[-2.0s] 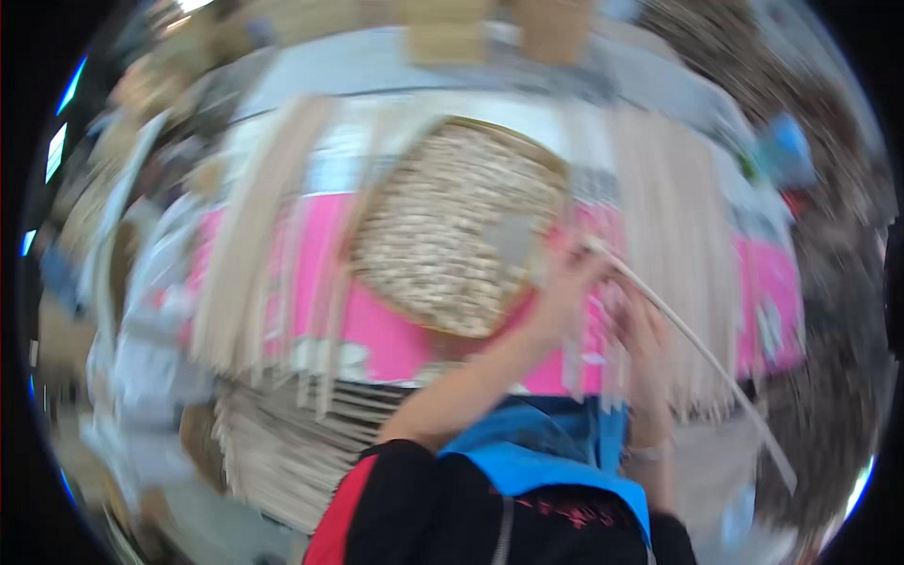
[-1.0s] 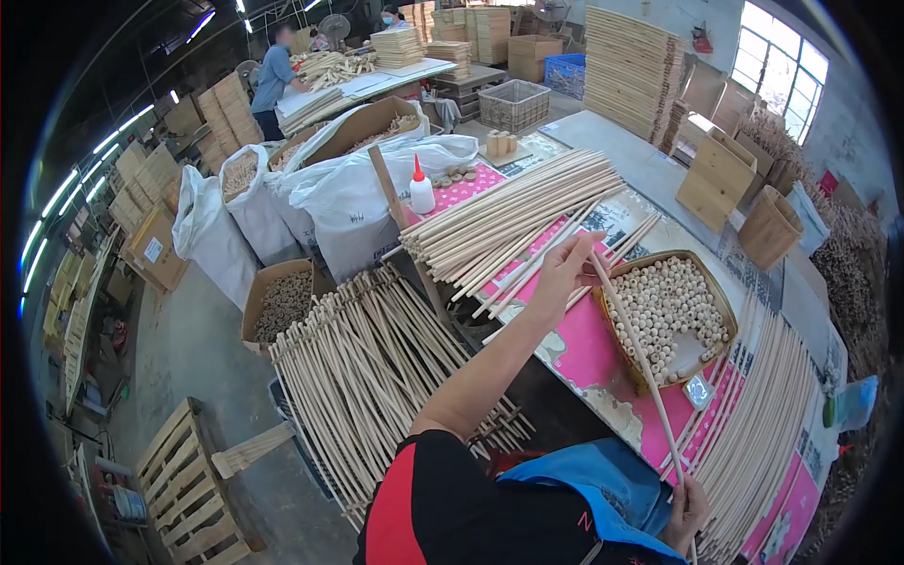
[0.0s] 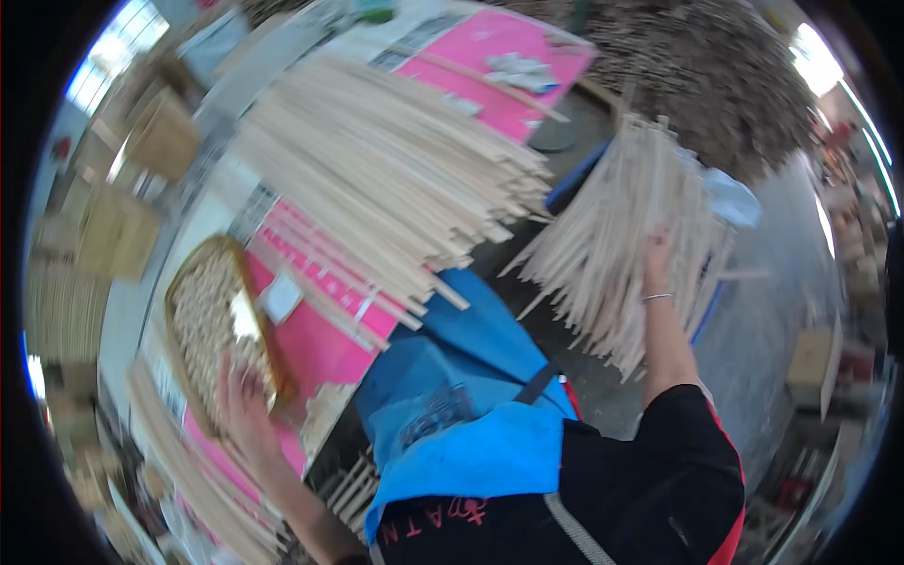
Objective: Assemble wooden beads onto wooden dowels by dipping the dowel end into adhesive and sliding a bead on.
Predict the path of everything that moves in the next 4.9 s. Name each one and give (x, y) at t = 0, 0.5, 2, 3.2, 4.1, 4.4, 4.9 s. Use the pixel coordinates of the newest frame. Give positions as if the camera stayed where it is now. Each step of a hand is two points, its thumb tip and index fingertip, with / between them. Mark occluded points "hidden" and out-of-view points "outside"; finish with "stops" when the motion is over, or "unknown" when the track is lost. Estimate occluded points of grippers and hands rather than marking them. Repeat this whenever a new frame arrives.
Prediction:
long wooden dowel: hidden hidden (235, 206) (260, 177) (324, 200) (348, 234) (439, 263)
round wooden bead: hidden hidden (245, 337) (249, 301) (239, 279) (238, 257) (239, 237)
left hand: (232, 375)/(225, 353) (231, 353)/(224, 338) (241, 342)/(243, 328) (243, 307)/(247, 290) (247, 275)/(237, 257) (249, 252)/(237, 234) (226, 230)/(242, 211)
right hand: (652, 236)/(657, 228) (385, 223)/(389, 206) (247, 267)/(253, 260) (250, 213)/(251, 216) (297, 224)/(292, 223) (428, 246)/(419, 200) (505, 283)/(499, 268)

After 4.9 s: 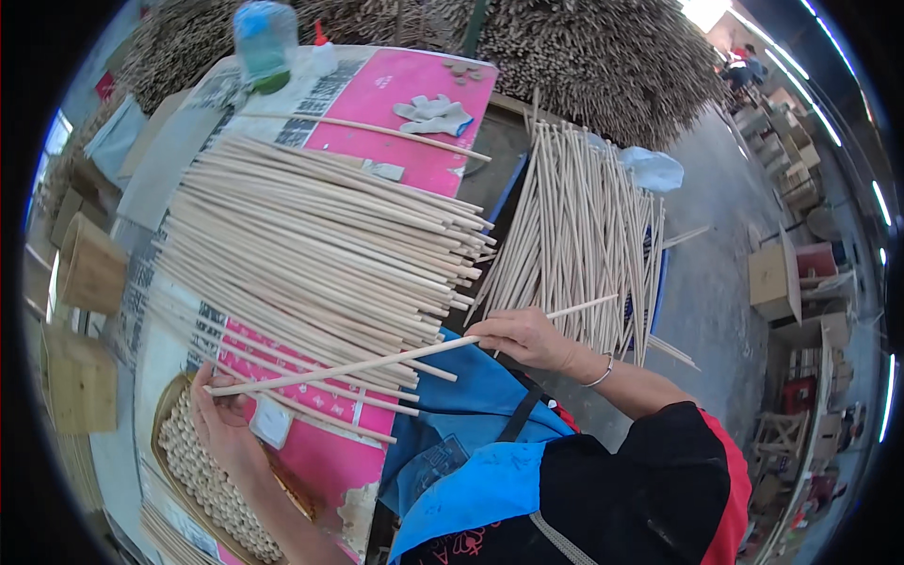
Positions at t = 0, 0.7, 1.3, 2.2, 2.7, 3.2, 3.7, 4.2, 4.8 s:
long wooden dowel: hidden hidden hidden (197, 350) (198, 314) (212, 329) (260, 323) (366, 253) (461, 277)
round wooden bead: hidden hidden hidden (228, 462) (237, 457) (244, 436) (250, 430) (263, 394) (203, 358)
left hand: (195, 390)/(200, 363) (284, 360)/(282, 331) (223, 477)/(211, 464) (228, 470)/(222, 450) (235, 462)/(230, 444) (240, 445)/(238, 425) (244, 441)/(245, 419) (253, 406)/(255, 386) (200, 354)/(194, 331)
right hand: (480, 345)/(470, 333) (591, 240)/(597, 228) (339, 301)/(345, 292) (240, 424)/(241, 415) (220, 395)/(224, 391) (214, 391)/(212, 391) (243, 394)/(239, 394) (288, 354)/(282, 357) (436, 316)/(434, 286)

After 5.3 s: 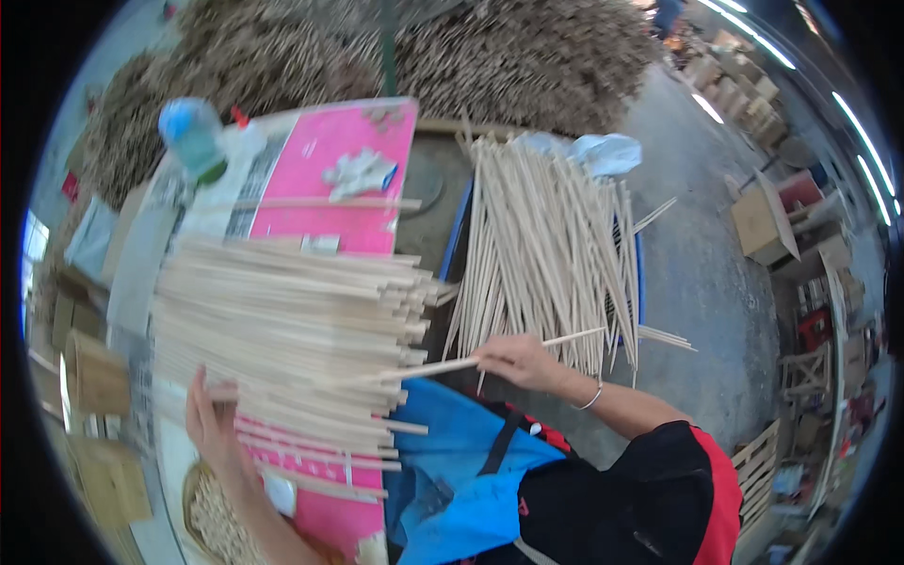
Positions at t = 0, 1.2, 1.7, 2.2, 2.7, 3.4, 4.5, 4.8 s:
long wooden dowel: hidden hidden (200, 423) (203, 437) (194, 422) (198, 423) (366, 442) (361, 442)
round wooden bead: hidden hidden hidden (263, 533) (260, 523) (261, 521) (328, 499) (323, 498)
left hand: (203, 393)/(198, 366) (255, 538)/(245, 529) (246, 515)/(237, 513) (261, 539)/(255, 525) (259, 528)/(253, 514) (259, 526)/(254, 513) (332, 500)/(321, 501) (326, 500)/(316, 501)
right hand: (480, 366)/(476, 357) (316, 391)/(316, 384) (239, 479)/(239, 470) (247, 486)/(244, 479) (220, 466)/(221, 463) (214, 458)/(216, 459) (320, 481)/(313, 483) (324, 480)/(316, 482)

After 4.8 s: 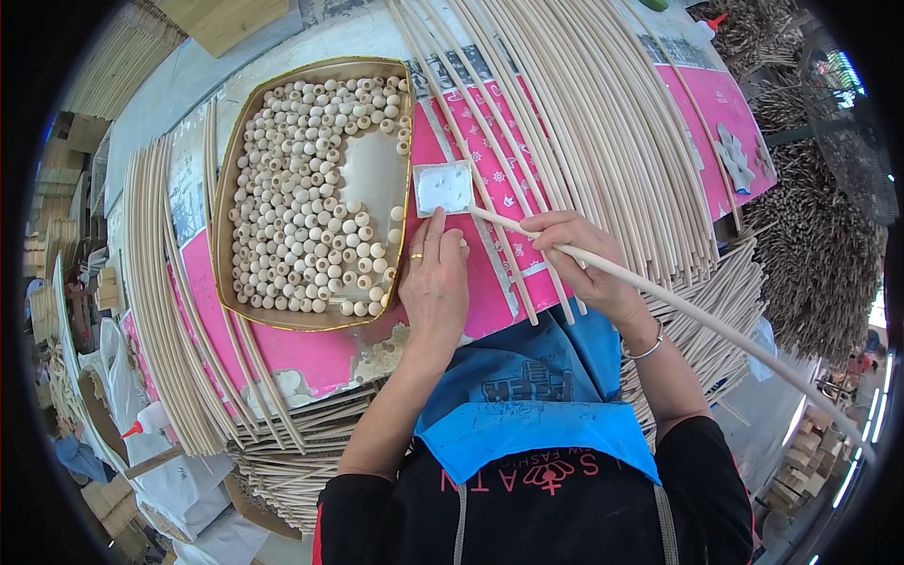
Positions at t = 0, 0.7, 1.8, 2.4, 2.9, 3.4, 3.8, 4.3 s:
long wooden dowel: (664, 295) (690, 222) (737, 286) (216, 541) (319, 544) (297, 490) (322, 380) hidden
round wooden bead: (463, 244) (461, 245) (458, 265) stops
left hand: (461, 248)/(455, 238) (460, 249)/(454, 239) (474, 281)/(474, 266) outside outside (279, 492)/(281, 473) (308, 376)/(306, 363) (295, 260)/(306, 243)
right hand: (546, 251)/(539, 243) (594, 201)/(581, 197) (641, 254)/(626, 241) (363, 429)/(345, 436) (367, 428)/(355, 429) (417, 388)/(408, 384) (417, 387)/(406, 382) (456, 377)/(443, 369)

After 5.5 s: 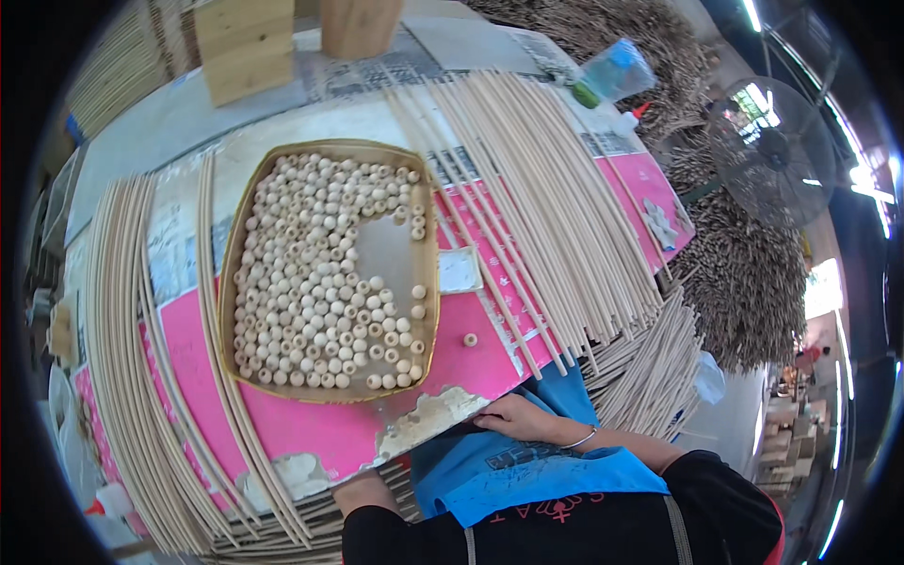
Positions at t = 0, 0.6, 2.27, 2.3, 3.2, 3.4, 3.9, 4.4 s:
long wooden dowel: hidden (490, 230) (563, 179) (564, 172) (585, 173) (608, 187) (611, 195) (611, 205)
round wooden bead: hidden hidden (402, 291) (403, 291) (418, 279) (439, 269) (470, 263) (476, 267)
left hand: (387, 311)/(396, 306) (393, 384)/(392, 380) (399, 291)/(400, 278) (400, 294)/(401, 280) (420, 284)/(415, 267) (443, 274)/(436, 255) (464, 261)/(469, 254) (466, 268)/(469, 253)
right hand: (479, 425)/(465, 419) (543, 356)/(533, 349) (521, 226)/(518, 224) (514, 226)/(512, 224) (539, 200)/(526, 203) (584, 193)/(564, 197) (600, 197)/(577, 201) (591, 210)/(569, 213)

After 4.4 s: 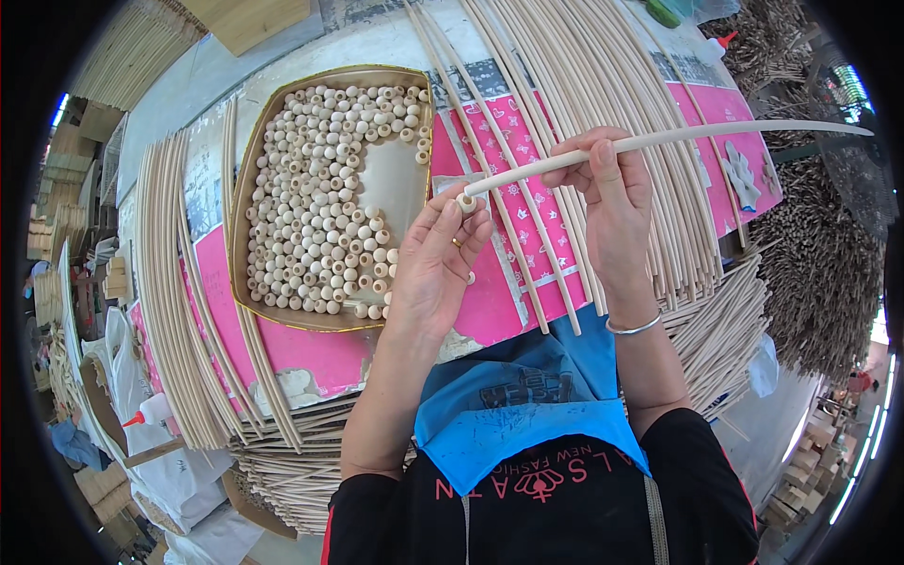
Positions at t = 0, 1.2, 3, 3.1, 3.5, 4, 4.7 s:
long wooden dowel: (657, 138) (690, 300) (633, 477) hidden hidden hidden hidden
round wooden bead: (466, 202) (562, 151) hidden hidden hidden hidden hidden
long wooden dowel: (484, 169) (484, 169) (484, 169) (484, 169) (484, 169) (486, 144) (542, 84)
left hand: (449, 204)/(463, 185) (575, 148)/(565, 124) (596, 170)/(588, 147) (583, 163)/(579, 144) (322, 199)/(316, 174) (387, 227)/(388, 203) (363, 219)/(371, 202)
right hand: (609, 143)/(580, 143) (651, 255)/(641, 235) (616, 398)/(619, 399) (639, 413)/(643, 413) (680, 300)/(683, 283) (540, 234)/(542, 231) (468, 149)/(478, 147)

